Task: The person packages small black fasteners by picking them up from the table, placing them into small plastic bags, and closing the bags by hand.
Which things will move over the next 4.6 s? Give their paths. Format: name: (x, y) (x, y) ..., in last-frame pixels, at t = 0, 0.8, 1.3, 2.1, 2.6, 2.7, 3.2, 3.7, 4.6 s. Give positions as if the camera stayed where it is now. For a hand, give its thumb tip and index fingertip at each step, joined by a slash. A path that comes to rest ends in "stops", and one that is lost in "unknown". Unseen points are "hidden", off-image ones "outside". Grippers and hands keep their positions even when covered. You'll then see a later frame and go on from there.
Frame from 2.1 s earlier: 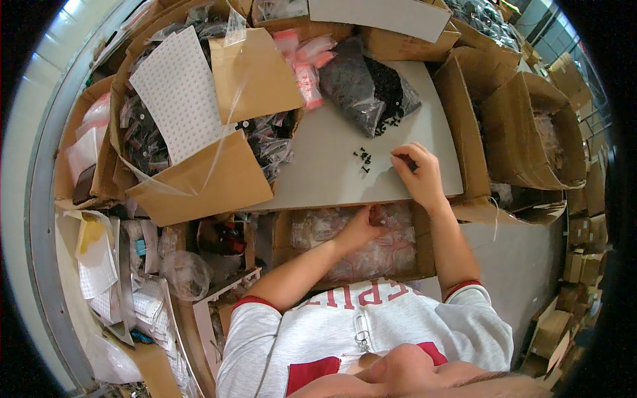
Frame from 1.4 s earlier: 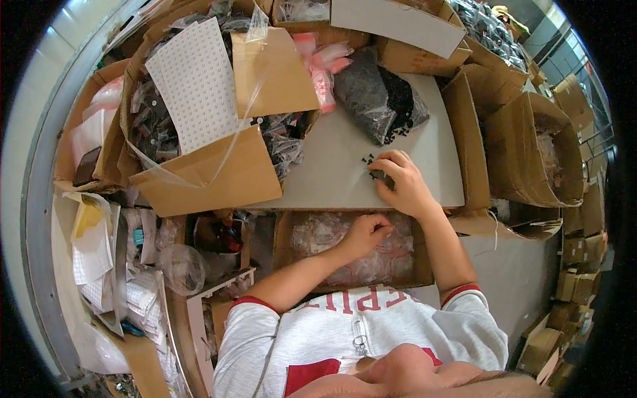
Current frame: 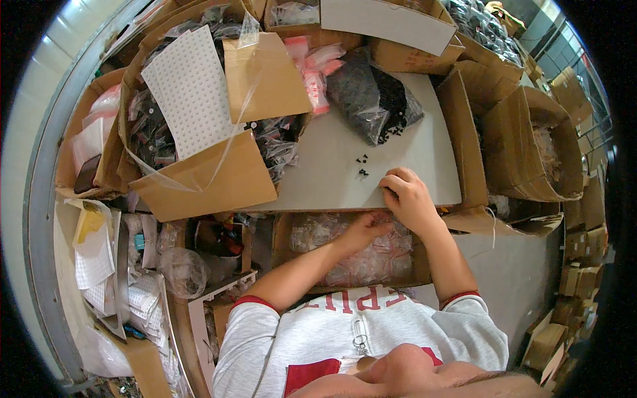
pinch of black fasteners: (388, 192) (378, 226) hidden hidden hidden hidden hidden hidden hidden
pinch of black fasteners: (362, 166) (362, 166) (362, 166) (362, 166) (374, 179) (379, 181) (382, 178) (388, 180) (391, 186)
left hand: (392, 226)/(394, 220) (390, 235)/(391, 225) (391, 225)/(388, 219) (375, 250)/(387, 234) (379, 246)/(383, 241) (383, 242)/(388, 230) (386, 240)/(387, 234) (384, 243)/(392, 236) (390, 234)/(384, 233)
right hand: (387, 190)/(385, 184) (391, 229)/(386, 221) (397, 229)/(400, 220) (413, 54)/(413, 43) (369, 187)/(363, 169) (375, 191)/(370, 172) (381, 184)/(375, 167) (383, 177)/(382, 172) (387, 184)/(382, 175)

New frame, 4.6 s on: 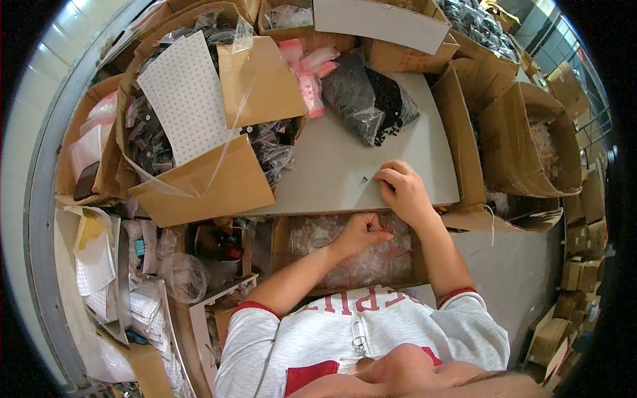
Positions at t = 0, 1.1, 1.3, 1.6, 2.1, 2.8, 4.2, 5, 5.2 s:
small clear zip bag: (383, 230) (384, 228) (387, 229) (395, 205) hidden hidden hidden hidden hidden
left hand: (388, 234)/(383, 233) (391, 230)/(388, 216) (386, 225)/(382, 221) (382, 220)/(379, 215) (388, 238)/(389, 232) (391, 248)/(395, 242) (388, 230)/(391, 229) stops
right hand: (384, 185)/(379, 176) (396, 235)/(397, 226) (395, 228)/(397, 220) (407, 188)/(401, 185) (402, 96)/(405, 79) (388, 116)/(385, 94) (415, 165)/(409, 148) (394, 241)/(396, 223) (397, 242)/(399, 228)

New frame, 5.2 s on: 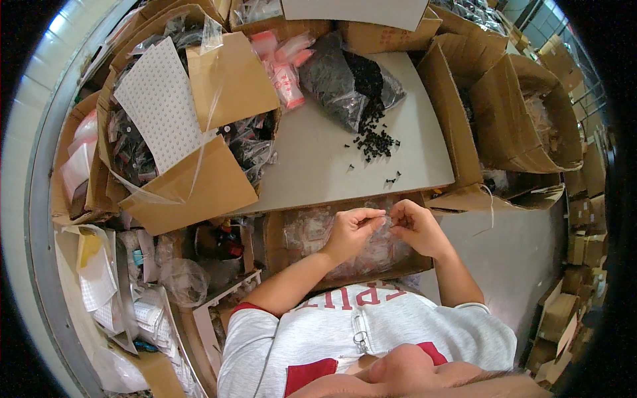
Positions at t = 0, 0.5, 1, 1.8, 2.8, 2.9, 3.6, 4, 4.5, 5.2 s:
small clear zip bag: (386, 221) (390, 220) (388, 224) (387, 220) (386, 211) (384, 217) (381, 218) (382, 216) outside hidden
pinch of black fasteners: (393, 178) (393, 178) (393, 178) (401, 165) (386, 207) (380, 215) hidden hidden hidden hidden
left hand: (383, 218)/(382, 216) (387, 218)/(385, 220) (389, 225)/(386, 229) (398, 231)/(390, 222) (398, 221)/(396, 211) (399, 227)/(397, 217) (394, 238)/(396, 216) (379, 210)/(377, 206) (380, 246)/(386, 239) (380, 239)/(388, 228)
right hand: (393, 229)/(393, 215) (400, 217)/(396, 210) (403, 169)/(396, 158) (400, 164)/(398, 150) (394, 208)/(395, 204) (396, 219)/(390, 210) (390, 231)/(381, 221) (389, 213)/(389, 205) (410, 7)/outside (395, 165)/(384, 149)

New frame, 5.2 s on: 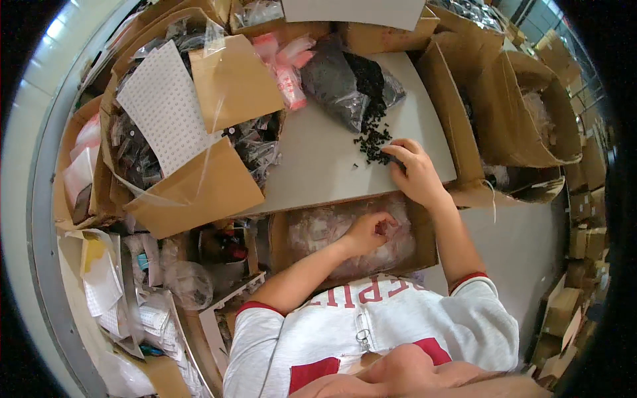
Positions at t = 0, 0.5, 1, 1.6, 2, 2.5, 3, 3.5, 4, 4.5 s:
small clear zip bag: (386, 229) (377, 226) (383, 227) (381, 223) (386, 218) (391, 219) (382, 214) (382, 208) (385, 220) (385, 214)
pinch of black fasteners: hidden hidden (397, 165) (397, 166) (394, 165) (392, 174) (390, 183) (388, 192) (381, 219) hidden
left hand: (384, 238)/(391, 227) (384, 230)/(381, 225) (388, 226)/(383, 227) (381, 224)/(378, 225) (388, 226)/(387, 228) (388, 220)/(390, 215) (389, 219)/(384, 220) (399, 219)/(392, 215) (399, 240)/(400, 219) (382, 210)/(379, 207)
right hand: (398, 164)/(387, 149) (399, 165)/(391, 150) (394, 167)/(393, 153) (394, 167)/(393, 158) (392, 168)/(391, 155) (390, 229)/(395, 210) (404, 191)/(407, 183) (389, 185)/(389, 181) (397, 230)/(389, 222) (392, 214)/(392, 204)

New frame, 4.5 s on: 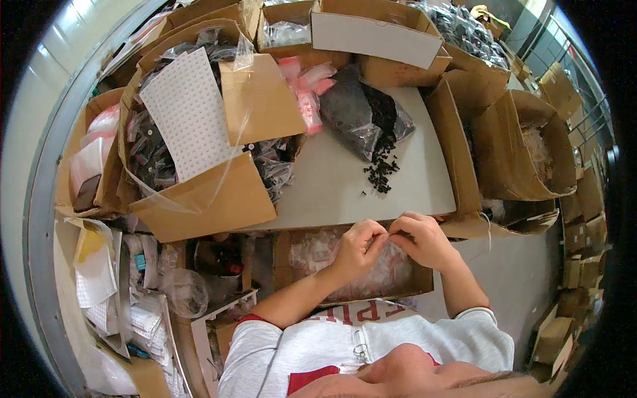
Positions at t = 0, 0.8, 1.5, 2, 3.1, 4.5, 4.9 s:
small clear zip bag: hidden hidden (394, 254) (395, 244) (386, 247) (390, 241) (387, 235)
pinch of black fasteners: hidden hidden hidden hidden hidden (403, 199) (391, 229)
left hand: (385, 235)/(382, 232) (373, 277)/(380, 273) (388, 247)/(388, 250) (389, 252)/(396, 235) (387, 247)/(384, 245) (400, 251)/(392, 248) (402, 242)/(400, 235)
right hand: (394, 239)/(395, 230) (406, 117)/(407, 105) (402, 263)/(398, 245) (396, 237)/(399, 243) (399, 200)/(400, 190) (398, 201)/(397, 191) (397, 231)/(393, 226)

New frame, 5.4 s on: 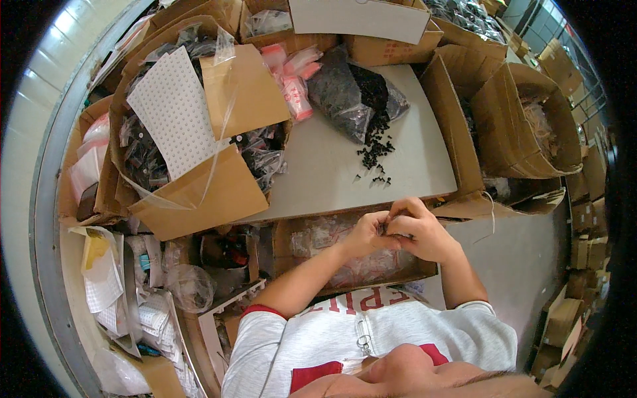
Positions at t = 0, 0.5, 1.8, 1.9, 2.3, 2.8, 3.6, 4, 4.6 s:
small clear zip bag: (385, 228) (381, 229) (406, 80) (406, 7) hidden hidden hidden hidden hidden
left hand: (401, 245)/(398, 231) (400, 244)/(393, 229) (391, 226)/(390, 216) (399, 247)/(402, 234) (384, 255)/(388, 252) (414, 288)/(418, 286) (388, 245)/(391, 243) (394, 233)/(389, 233) (399, 227)/(396, 221)
right hand: (397, 244)/(390, 231) (392, 244)/(387, 232) (410, 78)/(408, 77) (411, 28)/(408, 24) (529, 235)/(462, 212) (538, 306)/(528, 308) (386, 185)/(383, 174) stops

